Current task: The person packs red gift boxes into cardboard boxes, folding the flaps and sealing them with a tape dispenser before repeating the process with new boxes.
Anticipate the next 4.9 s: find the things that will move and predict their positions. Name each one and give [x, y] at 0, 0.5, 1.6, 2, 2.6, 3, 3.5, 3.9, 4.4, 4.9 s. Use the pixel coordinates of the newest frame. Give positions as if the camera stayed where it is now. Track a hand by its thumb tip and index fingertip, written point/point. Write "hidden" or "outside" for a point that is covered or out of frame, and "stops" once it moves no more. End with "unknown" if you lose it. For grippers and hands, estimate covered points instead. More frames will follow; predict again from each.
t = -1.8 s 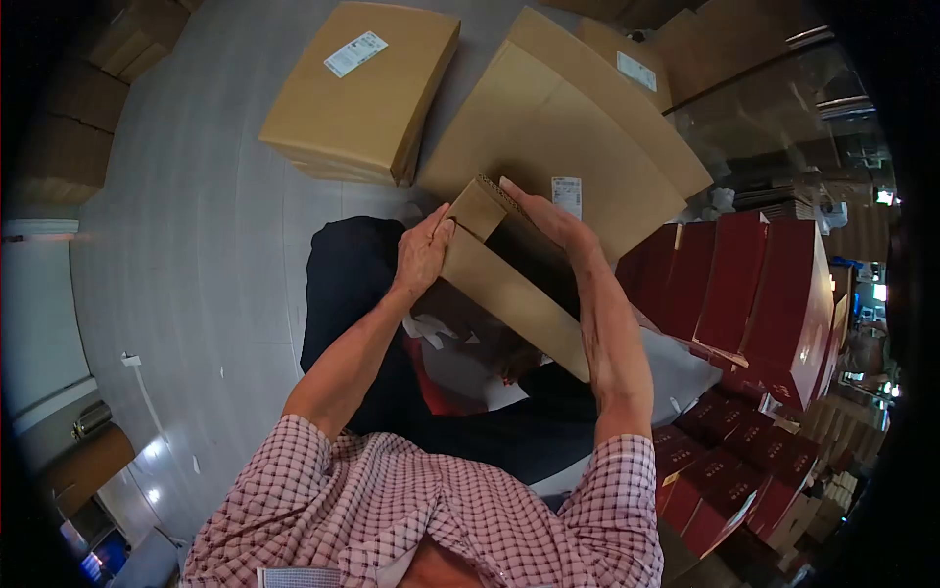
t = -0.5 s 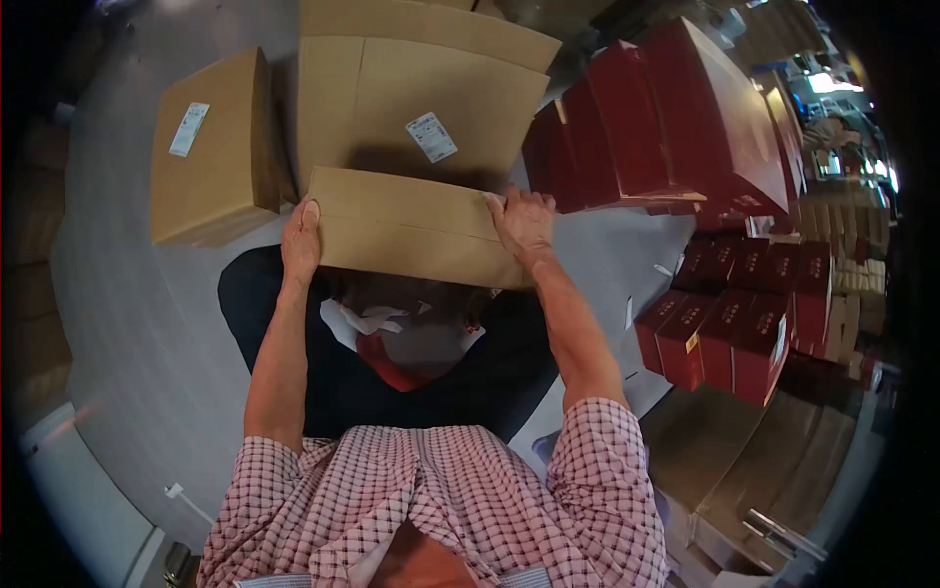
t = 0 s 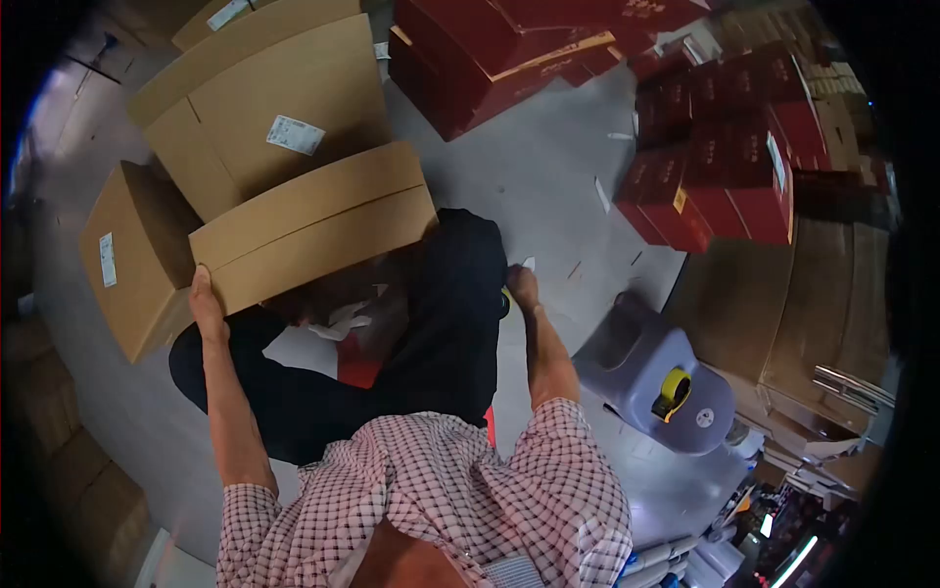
narrow brown cardboard box: [316, 229] [315, 237] [279, 252] [238, 289] [255, 284] [280, 255] [279, 262] [318, 228] [295, 242] [318, 232]
yellow-orange tape dispenser: [507, 300] hidden [194, 275] [200, 268] [181, 271] [185, 280] [181, 295] [182, 291] [178, 290] [172, 289]
left hand: [199, 268]/[208, 261] [197, 271]/[205, 268] [207, 273]/[198, 263] [205, 291]/[190, 281] [177, 274]/[190, 272] [210, 257]/[213, 259] [215, 265]/[218, 265] [247, 256]/[254, 254] [201, 253]/[199, 233] [209, 261]/[206, 244]
right hand: [508, 268]/[506, 272] [477, 304]/[494, 300] [183, 268]/[209, 260] [187, 259]/[209, 255] [170, 256]/[196, 259] [159, 273]/[193, 252] [154, 289]/[186, 272] [157, 285]/[188, 265] stops

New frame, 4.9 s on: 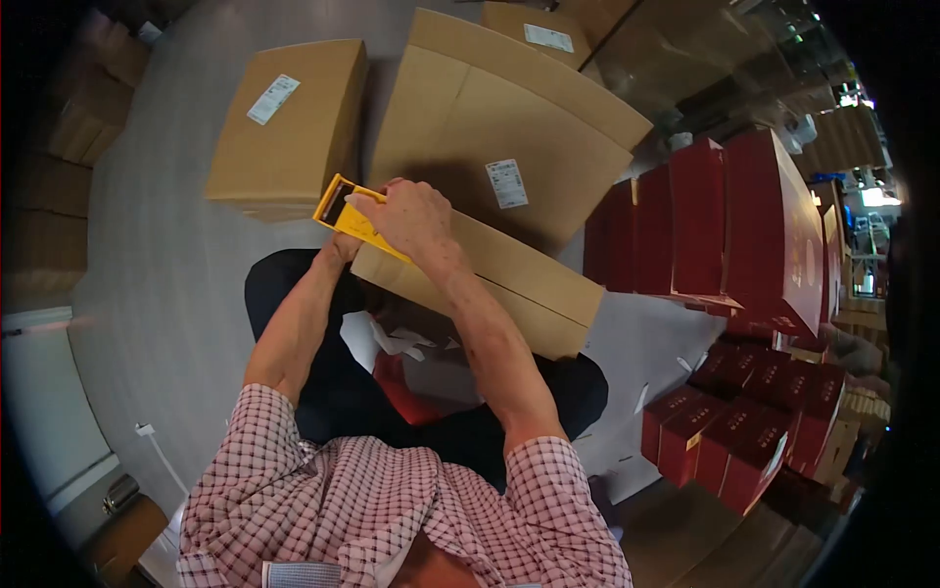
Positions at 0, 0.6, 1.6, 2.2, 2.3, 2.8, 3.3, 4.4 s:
narrow brown cardboard box: [482, 282] [477, 275] [483, 279] [516, 288] [515, 288] [510, 291] [506, 286] [433, 246]
yellow-orange tape dispenser: [360, 218] [427, 244] [628, 348] [629, 347] [629, 346] [623, 344] [590, 333] [585, 290]
left hand: [379, 213]/[385, 196] [390, 195]/[395, 178] [392, 191]/[369, 179] [612, 285]/[614, 269] [609, 298]/[600, 285] [615, 292]/[598, 283] [628, 299]/[617, 281] [334, 173]/[342, 167]
right hand: [357, 202]/[386, 207] [441, 234]/[462, 251] [632, 346]/[637, 351] [633, 344]/[637, 350] [632, 344]/[639, 351] [627, 344]/[630, 346] [597, 329]/[600, 317] [595, 291]/[597, 280]

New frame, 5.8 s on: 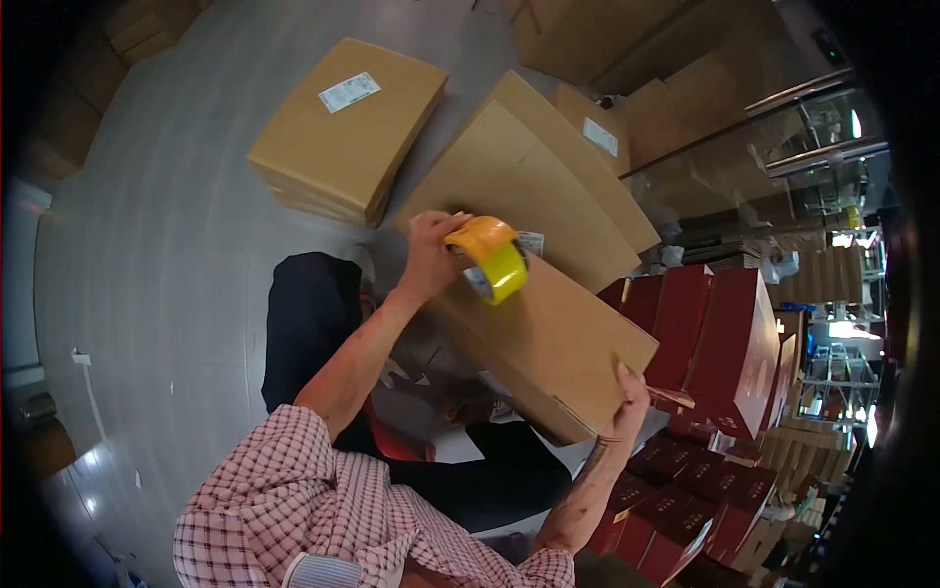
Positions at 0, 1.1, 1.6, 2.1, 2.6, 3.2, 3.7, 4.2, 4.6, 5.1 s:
narrow brown cardboard box: [543, 341] [477, 349] [468, 347] [468, 347] [468, 347] [468, 347] [468, 347] [468, 347] [494, 339] [506, 352]
yellow-orange tape dispenser: [489, 259] [396, 246] hidden hidden hidden [383, 243] stops
red gift box with gold band: [739, 350] [739, 350] [730, 354] [719, 343] [701, 352] [635, 345] [566, 314] [528, 321] [494, 327] [488, 341]
left hand: [469, 253]/[469, 218] [424, 250]/[419, 242] [465, 210]/[457, 193] [702, 293]/[679, 293] [706, 281]/[699, 292] [624, 289]/[631, 278] [498, 245]/[516, 236] [453, 224]/[465, 217] [452, 212]/[460, 207] [416, 217]/[423, 219]
right hand: [614, 369]/[608, 348] [421, 253]/[428, 259] [762, 440]/[760, 448] [744, 436]/[740, 442] [728, 469]/[723, 441] [667, 457]/[662, 439] [631, 433]/[625, 420] [600, 403]/[596, 392] [597, 389]/[596, 378] [481, 308]/[488, 310]

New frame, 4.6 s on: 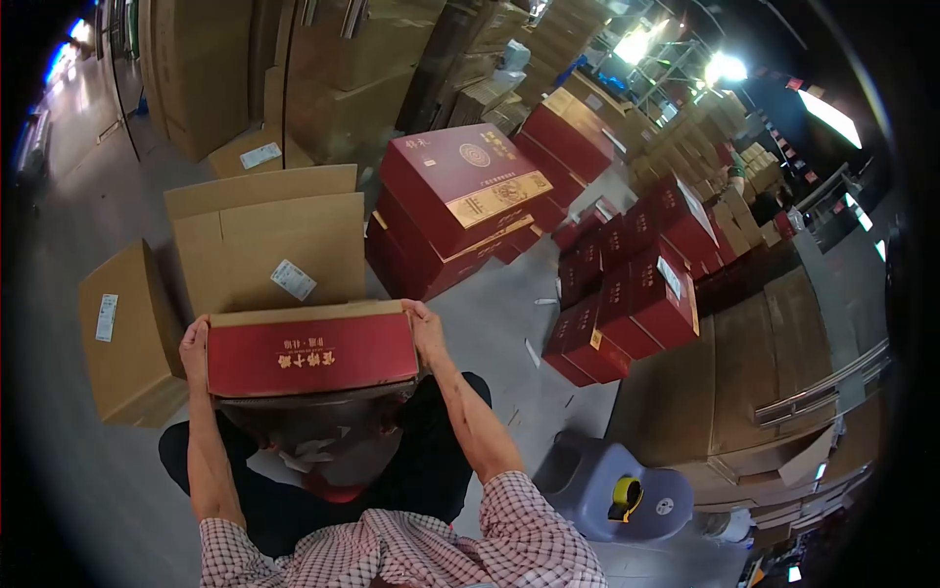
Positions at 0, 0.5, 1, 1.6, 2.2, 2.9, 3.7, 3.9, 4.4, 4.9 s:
narrow brown cardboard box: [311, 360] [300, 364] [304, 366] [319, 365] [312, 364] [305, 364] [312, 363] [295, 355] [282, 365] [278, 364]
left hand: [202, 324]/[205, 315] [196, 349]/[203, 344] [227, 360]/[236, 361] [242, 366]/[240, 362] [244, 367]/[245, 364] [238, 362]/[242, 361] [243, 376]/[239, 366] [241, 373]/[231, 367] stops
right hand: [403, 308]/[396, 303] [250, 360]/[267, 354] [236, 371]/[237, 364] [392, 329]/[422, 319] [358, 363]/[383, 340] [345, 377]/[366, 367] [402, 326]/[404, 338] [405, 272]/[401, 285] [223, 337]/[239, 334] [231, 342]/[243, 328]

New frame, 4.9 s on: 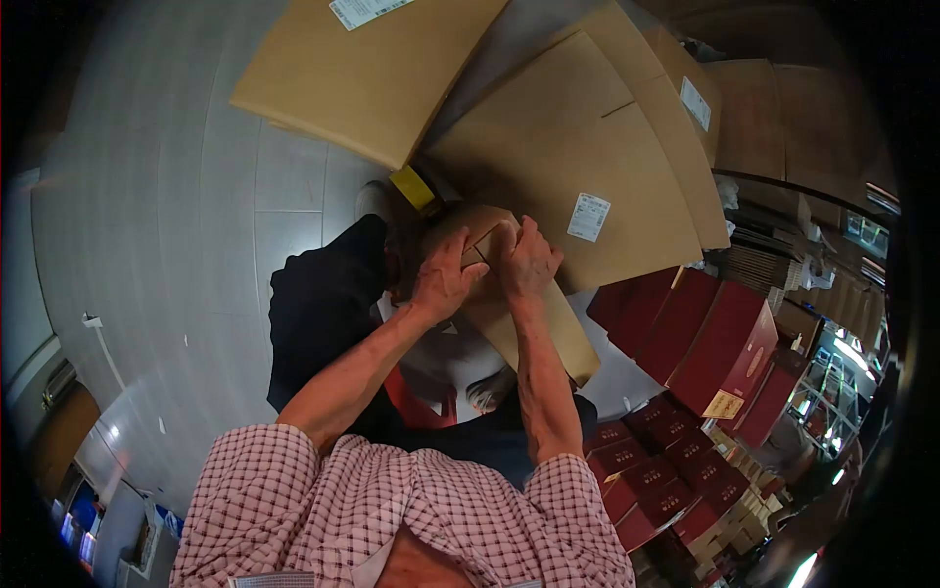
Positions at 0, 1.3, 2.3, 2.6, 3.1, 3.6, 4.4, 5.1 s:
narrow brown cardboard box: [517, 301] [507, 303] [492, 287] [483, 285] [480, 287] [498, 295] [495, 296] [519, 313]
yellow-orange tape dispenser: [416, 188] [416, 188] [416, 188] [416, 188] [424, 202] [459, 197] [549, 316] [557, 345]
left hand: [483, 267]/[465, 232] [483, 258]/[469, 231] [476, 244]/[468, 224] [476, 253]/[469, 243] [472, 252]/[469, 239] [482, 252]/[449, 234] [479, 256]/[488, 223] [477, 304]/[500, 234]
right hand: [505, 225]/[525, 219] [460, 304]/[503, 238] [482, 285]/[505, 228] [403, 186]/[420, 160] [396, 187]/[405, 174] [445, 165]/[460, 187] [570, 354]/[563, 328] [576, 387]/[570, 374]

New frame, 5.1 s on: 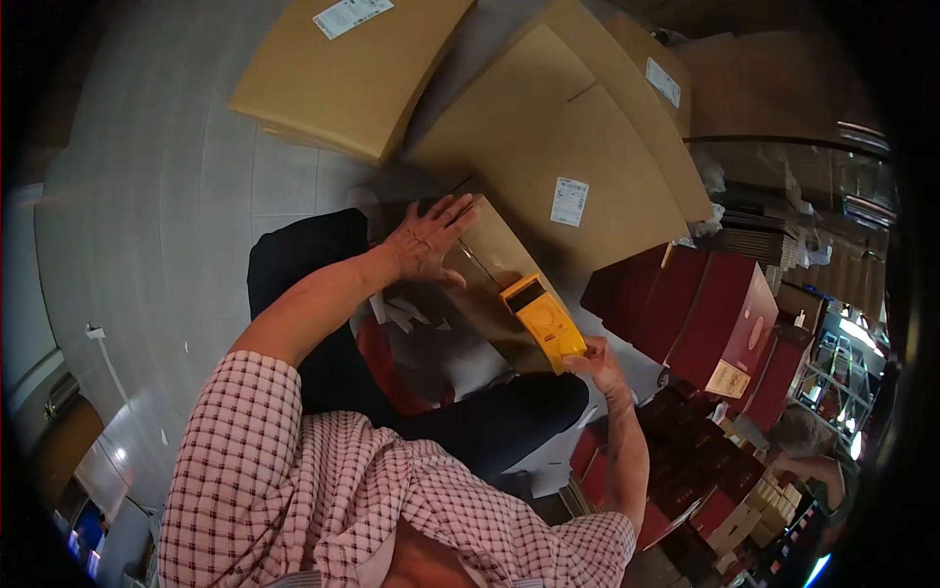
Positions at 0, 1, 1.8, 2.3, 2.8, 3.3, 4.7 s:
narrow brown cardboard box: [499, 287] [524, 308] [531, 303] [549, 321] [544, 321] [550, 329] [553, 325]
yellow-orange tape dispenser: [543, 320] [563, 343] [612, 423] [624, 433] [627, 430] [620, 423] [580, 372]
left hand: [459, 282]/[476, 211] [459, 272]/[484, 208] [471, 270]/[504, 220] [588, 315]/[598, 298] [596, 343]/[588, 330] [600, 345]/[592, 330] [590, 356]/[604, 344]
right hand: [564, 359]/[559, 349] [540, 316]/[556, 317] [594, 407]/[599, 400] [611, 422]/[611, 415] [614, 419]/[613, 411] [608, 410]/[612, 397] [565, 359]/[558, 350]

